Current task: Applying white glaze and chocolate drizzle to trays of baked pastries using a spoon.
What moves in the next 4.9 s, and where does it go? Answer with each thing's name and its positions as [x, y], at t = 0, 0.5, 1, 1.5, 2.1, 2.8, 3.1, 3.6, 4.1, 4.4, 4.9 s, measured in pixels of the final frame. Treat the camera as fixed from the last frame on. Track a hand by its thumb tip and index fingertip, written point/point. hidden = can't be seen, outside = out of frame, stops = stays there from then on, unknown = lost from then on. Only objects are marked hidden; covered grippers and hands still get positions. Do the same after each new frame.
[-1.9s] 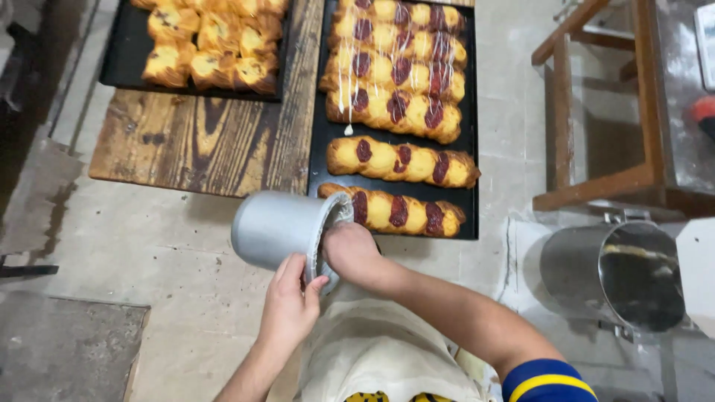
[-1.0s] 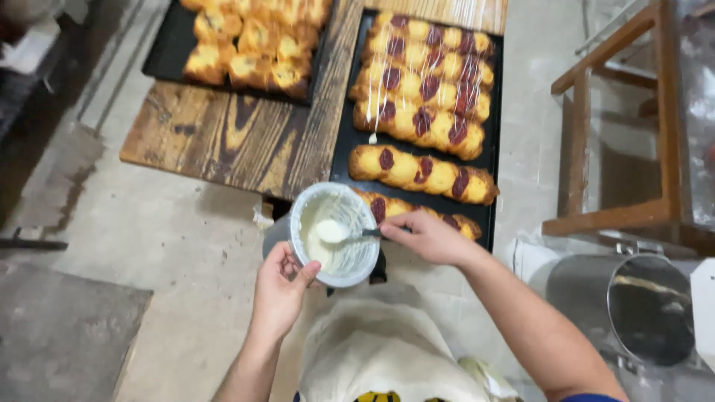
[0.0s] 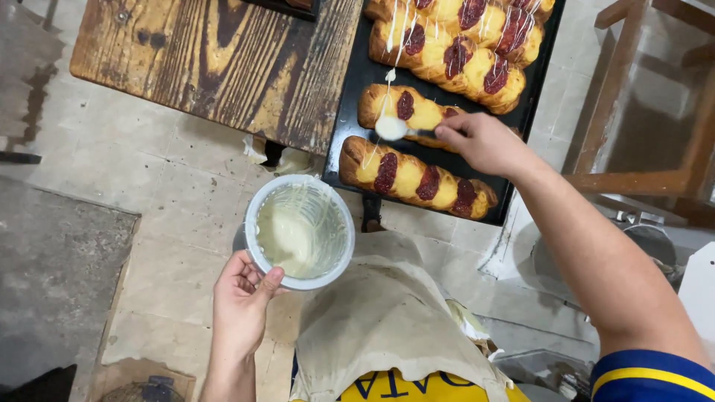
grey plastic glaze tub: [297, 232] [294, 227] [309, 217] [317, 216] [348, 215] [377, 227] [380, 235] [347, 234] [345, 233] [346, 233] [354, 238]
black-handled spoon: [411, 132] [433, 157] [469, 135] [498, 142] [523, 166] [531, 168] [398, 238] [403, 208] [409, 176] [425, 168] [446, 187]
left hand: [281, 269]/[270, 265] [275, 263]/[265, 258] [285, 252]/[274, 247] [291, 249]/[280, 244] [325, 249]/[311, 246] [361, 263]/[348, 261] [383, 274]/[376, 266] [367, 274]/[355, 271] [330, 259]/[320, 257] [332, 258]/[322, 258] [338, 263]/[328, 263]
right hand: [437, 130]/[438, 143] [458, 148]/[476, 164] [491, 139]/[488, 152] [521, 148]/[515, 164] [547, 162]/[540, 172] [557, 177]/[548, 183] [409, 252]/[417, 251] [363, 254]/[370, 263] [440, 187]/[431, 187] [451, 175]/[443, 178] [472, 185]/[464, 187]

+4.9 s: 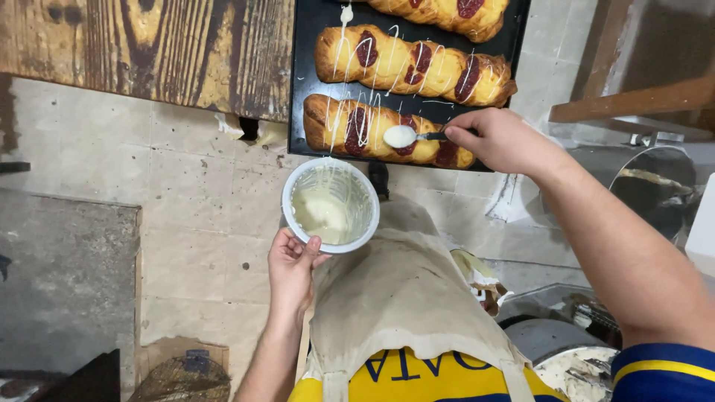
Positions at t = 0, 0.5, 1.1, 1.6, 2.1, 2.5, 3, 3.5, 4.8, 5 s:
grey plastic glaze tub: [331, 205] [329, 209] [329, 213] [332, 214] [337, 216] [303, 217] [335, 211] [342, 212] [319, 212] [311, 216]
black-handled spoon: [420, 136] [447, 136] [483, 150] [513, 149] [344, 208] [364, 194] [397, 171] [445, 156] [420, 139] [382, 121]
left hand: [317, 234]/[307, 234] [315, 244]/[302, 247] [312, 249]/[300, 250] [315, 250]/[302, 251] [342, 248]/[331, 247] [331, 254]/[318, 256] [326, 239]/[316, 238] [333, 239]/[323, 239] [312, 241]/[301, 244] [305, 244]/[296, 246]
right hand: [447, 130]/[441, 133] [473, 129]/[469, 140] [511, 140]/[505, 149] [538, 141]/[535, 150] [355, 220]/[353, 217] [330, 232]/[337, 238] [426, 173]/[417, 176] [477, 153]/[467, 154] [445, 146]/[440, 146] [401, 128]/[398, 129]

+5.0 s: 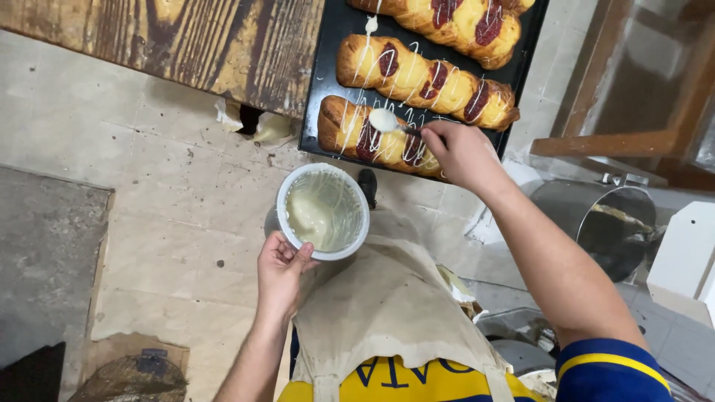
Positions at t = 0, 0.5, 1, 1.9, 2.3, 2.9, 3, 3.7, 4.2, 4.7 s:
grey plastic glaze tub: [320, 212] [308, 208] [285, 210] [313, 194] [319, 187] [303, 178] [304, 176] [304, 170] [314, 174] [325, 174]
black-handled spoon: [402, 127] [357, 173] [350, 181] [336, 198] [424, 4] outside [421, 17] outside outside outside
left hand: [311, 240]/[301, 241] [307, 240]/[294, 239] [307, 226]/[295, 231] [300, 217]/[291, 211] [304, 223]/[294, 216] [288, 217]/[278, 213] [288, 214]/[277, 212] [288, 210]/[276, 211] [297, 215]/[281, 218] [308, 215]/[292, 214]
right hand: [422, 136]/[416, 137] [376, 177]/[378, 182] [317, 220]/[315, 216] [363, 187]/[360, 197] [449, 19]/[457, 46] outside outside/[457, 18] outside outside outside

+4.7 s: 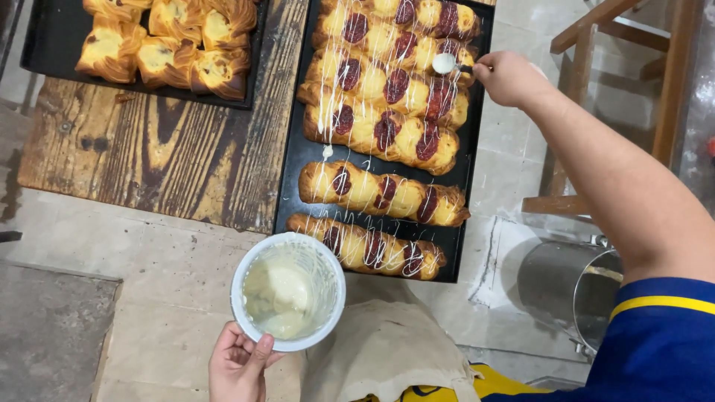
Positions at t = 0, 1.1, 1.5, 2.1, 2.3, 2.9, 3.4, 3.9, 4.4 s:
grey plastic glaze tub: [288, 291] [302, 285] [316, 277] [297, 266] [295, 271] [360, 272] [323, 290] [294, 293] [284, 296]
black-handled spoon: [460, 67] hidden hidden hidden [309, 282] [450, 208] [478, 87] [493, 93] [501, 102]
left hand: [270, 337]/[257, 334] [328, 320]/[318, 319] [340, 321]/[321, 331] [320, 316]/[305, 317] [313, 318]/[300, 316] [332, 318]/[320, 308] [303, 351]/[288, 332] [272, 358]/[257, 343] [264, 360]/[248, 346]
right hand: [471, 75]/[472, 90] [337, 276]/[332, 269] [344, 271]/[347, 271] [323, 266]/[329, 268] [321, 280]/[327, 285] [489, 194]/[475, 207] [513, 69]/[509, 85] [524, 70]/[519, 82] [528, 79]/[523, 91]

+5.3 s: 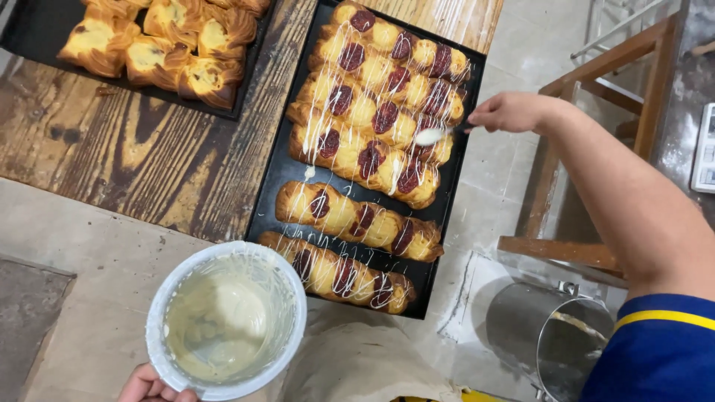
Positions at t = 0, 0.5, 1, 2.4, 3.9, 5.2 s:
grey plastic glaze tub: [226, 320] [208, 326] [196, 341] [190, 339] [214, 335] [231, 324]
black-handled spoon: [448, 132] [395, 82] [363, 44] hidden [375, 230] [445, 260]
left hand: [193, 385]/[179, 373] [178, 398]/[165, 382] outside/[155, 399] [213, 365]/[201, 370] [166, 376]/[160, 377] [189, 361]/[184, 358]
right hand: [471, 113]/[471, 125] [415, 79]/[425, 102] [378, 47]/[383, 70] [209, 350]/[227, 354] [396, 225]/[398, 229] [464, 269]/[461, 272]

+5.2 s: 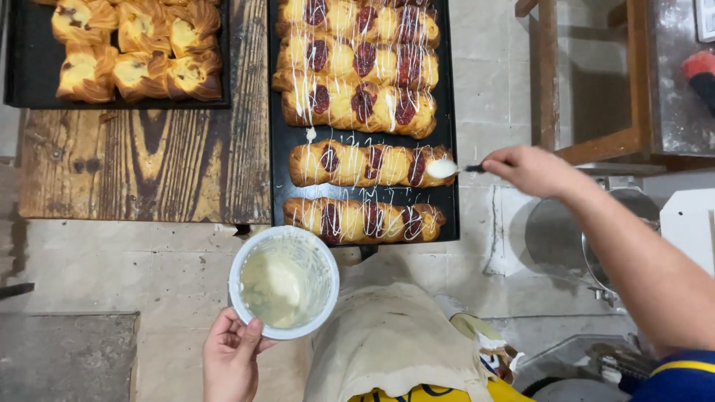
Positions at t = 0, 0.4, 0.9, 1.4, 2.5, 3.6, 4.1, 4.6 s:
grey plastic glaze tub: [284, 281] [278, 292] [281, 301] [283, 294] [310, 296] [557, 232] [580, 81] outside
black-handled spoon: [461, 169] [304, 283] [294, 314] [326, 227] [429, 224] [558, 240] [596, 82] outside
left hand: [258, 319]/[253, 320] [286, 321]/[280, 327] [284, 327]/[277, 332] [259, 320]/[258, 321] [287, 326]/[282, 326] [555, 237]/[550, 234] [578, 87]/[573, 86] outside
right hand: [481, 169]/[480, 177] [323, 291]/[322, 286] [304, 305]/[321, 318] [347, 226]/[344, 226] [450, 231]/[449, 245] [547, 235]/[538, 227] [634, 73]/[621, 73] outside

